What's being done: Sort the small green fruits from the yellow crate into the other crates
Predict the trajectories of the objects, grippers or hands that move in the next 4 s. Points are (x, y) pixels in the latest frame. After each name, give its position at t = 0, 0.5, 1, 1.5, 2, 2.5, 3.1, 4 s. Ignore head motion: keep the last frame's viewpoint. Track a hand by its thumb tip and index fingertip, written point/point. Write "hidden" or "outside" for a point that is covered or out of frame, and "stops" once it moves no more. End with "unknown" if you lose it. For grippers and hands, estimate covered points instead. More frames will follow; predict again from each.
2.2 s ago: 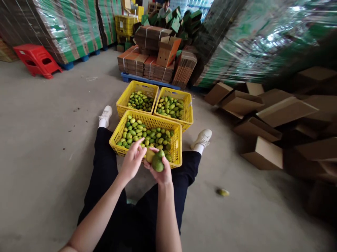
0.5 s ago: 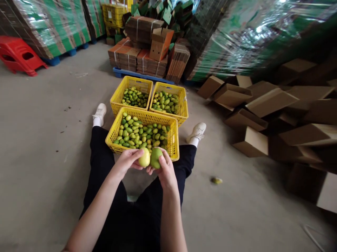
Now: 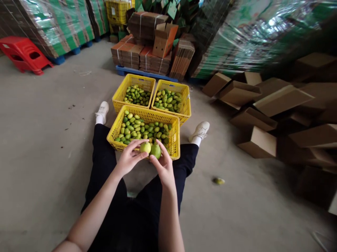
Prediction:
yellow mango: (145, 148) (135, 150) (132, 149) (127, 150) (129, 148) (132, 145) (133, 144) (135, 149)
dark green mango: (155, 151) (154, 147) (148, 151) (149, 154) (148, 153) (148, 149) (144, 146) (156, 155)
left hand: (148, 153)/(148, 141) (133, 138)/(141, 140) (131, 138)/(137, 141) (129, 142)/(132, 144) (128, 141)/(133, 140) (129, 140)/(138, 143) (137, 148)/(132, 139) (136, 144)/(138, 146)
right hand: (151, 155)/(157, 141) (157, 149)/(156, 142) (152, 145)/(151, 147) (148, 146)/(148, 148) (152, 146)/(148, 145) (152, 142)/(143, 145) (139, 151)/(146, 142) (158, 146)/(153, 149)

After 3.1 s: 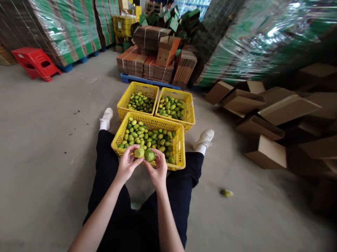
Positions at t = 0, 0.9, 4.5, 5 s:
dark green mango: (150, 155) (161, 165) hidden hidden
left hand: (143, 158)/(138, 148) (141, 152)/(143, 155) (136, 154)/(133, 154) (133, 158)/(129, 162)
right hand: (144, 160)/(151, 151) (163, 156)/(158, 158) (157, 160)/(158, 165) (158, 165)/(158, 171)

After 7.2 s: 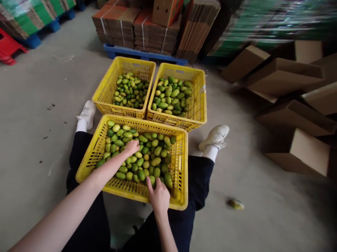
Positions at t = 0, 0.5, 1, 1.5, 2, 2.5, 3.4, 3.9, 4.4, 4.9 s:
green mango: hidden hidden hidden (107, 212) outside outside (103, 228) (93, 246) (84, 230) (93, 221)
light green mango: hidden hidden (153, 181) (134, 220) outside outside (116, 244) (116, 249) (121, 239) (126, 227)
right hand: (149, 177)/(154, 182) (148, 178)/(153, 184) (156, 171)/(152, 173) (151, 227)/(133, 203) outside/(124, 249) outside outside/(127, 214) outside/(123, 238) (121, 249)/(126, 213) (132, 217)/(126, 206)

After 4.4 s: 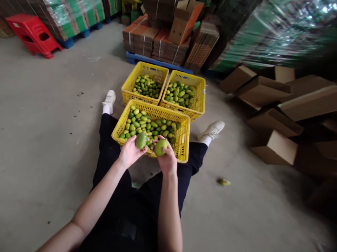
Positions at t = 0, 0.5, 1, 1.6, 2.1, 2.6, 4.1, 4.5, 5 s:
green mango: (141, 141) (140, 145) (138, 149) (133, 147) (134, 146) (140, 141) (138, 140) (149, 140) (138, 144)
light green mango: (161, 147) (159, 149) (154, 151) (155, 151) (154, 152) (159, 146) stops
left hand: (140, 136)/(146, 135) (139, 133)/(145, 138) (144, 141)/(143, 143) (138, 136)/(138, 141) (130, 132)/(138, 140) (141, 139)/(142, 134) (136, 136)/(137, 133) (150, 147)/(147, 133) (139, 135)/(143, 136)
right hand: (163, 147)/(162, 139) (165, 140)/(158, 141) (156, 141)/(157, 145) (158, 141)/(153, 143) (159, 139)/(150, 144) (158, 147)/(161, 138) (156, 144)/(161, 141) (155, 147)/(165, 140) (164, 143)/(159, 141)

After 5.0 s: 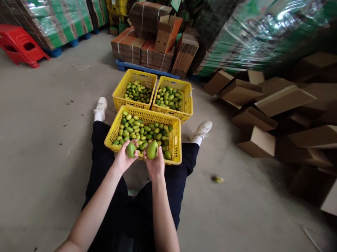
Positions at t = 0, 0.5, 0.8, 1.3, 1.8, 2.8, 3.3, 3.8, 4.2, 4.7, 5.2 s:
green mango: (131, 149) (133, 150) (126, 148) (127, 160) (139, 131) (148, 133) (148, 131) (139, 130) (140, 128) (131, 168) hidden
light green mango: (152, 150) (152, 152) (148, 156) (148, 170) (156, 143) (157, 134) (158, 132) (160, 134) (159, 136) (162, 142) (158, 147)
left hand: (131, 140)/(135, 141) (132, 141)/(137, 143) (127, 141)/(132, 146) (125, 150)/(133, 155) (142, 132)/(144, 130) (148, 130)/(151, 128) (144, 128)/(151, 123) (143, 123)/(144, 126) (141, 118)/(144, 122) (144, 161)/(143, 158) (125, 127)/(121, 120)
right hand: (156, 146)/(152, 145) (158, 144)/(152, 145) (153, 146)/(147, 148) (151, 158)/(149, 160) (157, 143)/(154, 135) (160, 129)/(157, 129) (161, 129)/(157, 126) (161, 126)/(157, 130) (159, 127)/(155, 129) (159, 135)/(159, 135) (154, 140)/(156, 141)

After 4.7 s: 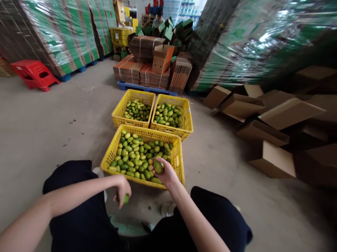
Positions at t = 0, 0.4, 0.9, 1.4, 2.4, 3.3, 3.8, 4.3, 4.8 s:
light green mango: (158, 167) (155, 172) (156, 174) hidden hidden hidden hidden hidden hidden
large green mango: hidden hidden hidden hidden hidden (179, 141) (185, 144) (186, 143) (159, 147)
small green mango: hidden hidden hidden hidden hidden hidden hidden (153, 144) (143, 139)
left hand: (139, 189)/(139, 185) (120, 149)/(117, 141) (121, 158)/(123, 150) (122, 159)/(123, 152) (115, 151)/(115, 147) (124, 155)/(125, 156) (149, 144)/(148, 143) (155, 143)/(154, 143) (142, 135)/(148, 136)
right hand: (155, 159)/(156, 159) (150, 164)/(152, 165) (150, 160)/(153, 152) (162, 168)/(164, 165) (146, 148)/(145, 145) (176, 143)/(175, 139) (180, 138)/(181, 140) (181, 136)/(182, 137) (154, 149)/(160, 137)

